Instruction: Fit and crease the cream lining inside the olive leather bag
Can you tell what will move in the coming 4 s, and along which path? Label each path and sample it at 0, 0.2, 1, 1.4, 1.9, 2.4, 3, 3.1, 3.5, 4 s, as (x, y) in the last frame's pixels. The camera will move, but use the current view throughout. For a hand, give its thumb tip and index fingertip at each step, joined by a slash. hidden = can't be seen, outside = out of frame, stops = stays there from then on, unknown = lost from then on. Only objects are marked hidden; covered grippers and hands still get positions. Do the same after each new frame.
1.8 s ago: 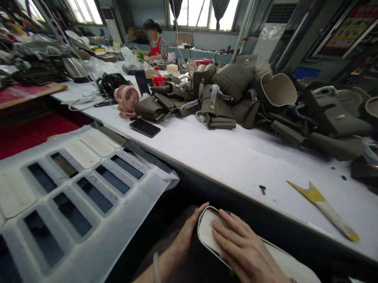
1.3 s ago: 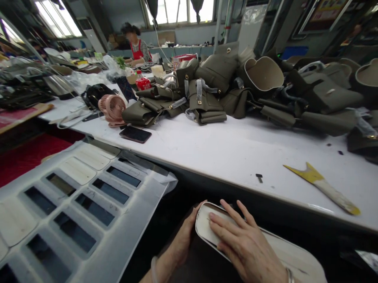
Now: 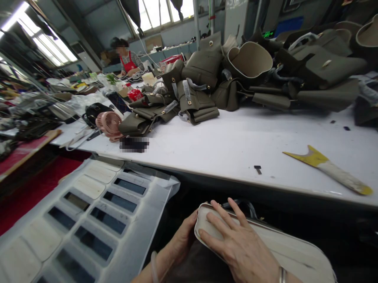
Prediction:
olive leather bag with cream lining: (251, 258) (251, 258) (258, 248) (258, 250) (253, 249) (254, 244) (260, 246) (262, 247) (260, 247) (255, 248)
left hand: (197, 213)/(209, 211) (198, 213)/(210, 211) (207, 212)/(212, 205) (204, 211)/(209, 200) (206, 211)/(212, 193) outside/(334, 280) outside outside outside/(335, 281) outside
right hand: (211, 257)/(199, 233) (212, 254)/(200, 231) (210, 242)/(205, 226) (225, 238)/(208, 216) (327, 223)/(318, 205) (313, 234)/(279, 245) (313, 232)/(288, 247) (313, 231)/(288, 244) (308, 229)/(282, 236) (344, 264)/(305, 252)

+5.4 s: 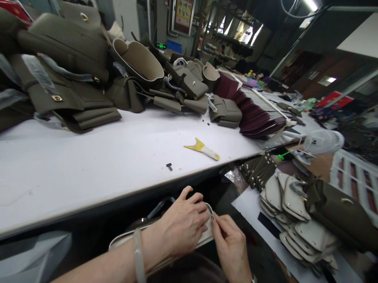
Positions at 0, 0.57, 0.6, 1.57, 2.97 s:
olive leather bag with cream lining: (165, 248) (171, 247) (171, 247) (168, 241) (175, 236)
left hand: (208, 225)/(203, 226) (205, 211)/(219, 207) (206, 210)/(221, 206) (203, 206)/(206, 211) (193, 221)/(200, 205)
right hand: (213, 220)/(206, 217) (214, 213)/(215, 228) (214, 213)/(214, 225) (200, 211)/(201, 221) unknown

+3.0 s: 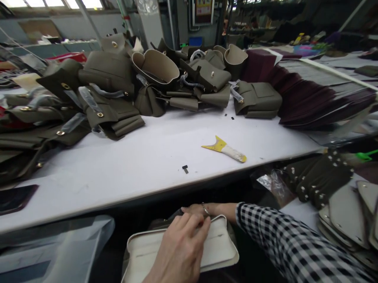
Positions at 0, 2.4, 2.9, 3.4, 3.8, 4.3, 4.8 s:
olive leather bag with cream lining: (180, 252) (172, 263) (154, 275) outside (167, 263) (170, 272) (169, 260)
left hand: (203, 238)/(213, 220) (159, 221)/(164, 222) unknown

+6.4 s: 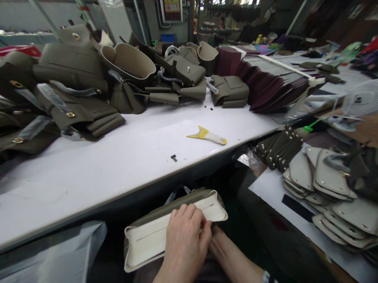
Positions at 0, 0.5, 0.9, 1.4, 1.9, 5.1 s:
left hand: (206, 220)/(204, 229) (205, 220)/(205, 228) (207, 223)/(206, 229) (185, 239)/(188, 245) (166, 247)/(167, 255) (157, 165)/(179, 169)

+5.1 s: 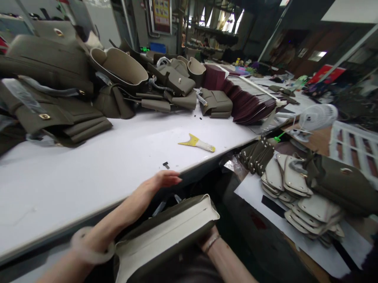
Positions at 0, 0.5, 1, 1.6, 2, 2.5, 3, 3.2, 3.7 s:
olive leather bag with cream lining: hidden (176, 225) (192, 209) (178, 226) (179, 228) (180, 226) (181, 223) (180, 222) (169, 225)
yellow forked creasing tool: (198, 144) (198, 144) (198, 144) (214, 151) (239, 240) (231, 237) (226, 236) (221, 233) (207, 232)
left hand: (159, 173)/(176, 175) (232, 184)/(221, 217) (230, 200)/(217, 219) (209, 216)/(222, 215) (215, 217)/(224, 215) (216, 213)/(225, 205) (213, 212)/(223, 201) (211, 212)/(224, 200) (221, 194)/(217, 199)

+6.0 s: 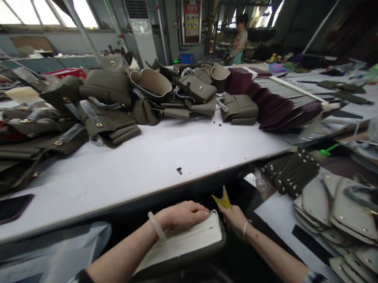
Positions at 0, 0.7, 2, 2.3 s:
olive leather bag with cream lining: (177, 245) (182, 238) (180, 240) (178, 240)
left hand: (210, 215)/(211, 219) (209, 212)/(207, 189) (209, 212)/(213, 212) (208, 212)/(214, 210)
right hand: (217, 201)/(221, 219) (212, 194)/(222, 201) (206, 197)/(218, 201) (207, 198)/(220, 202)

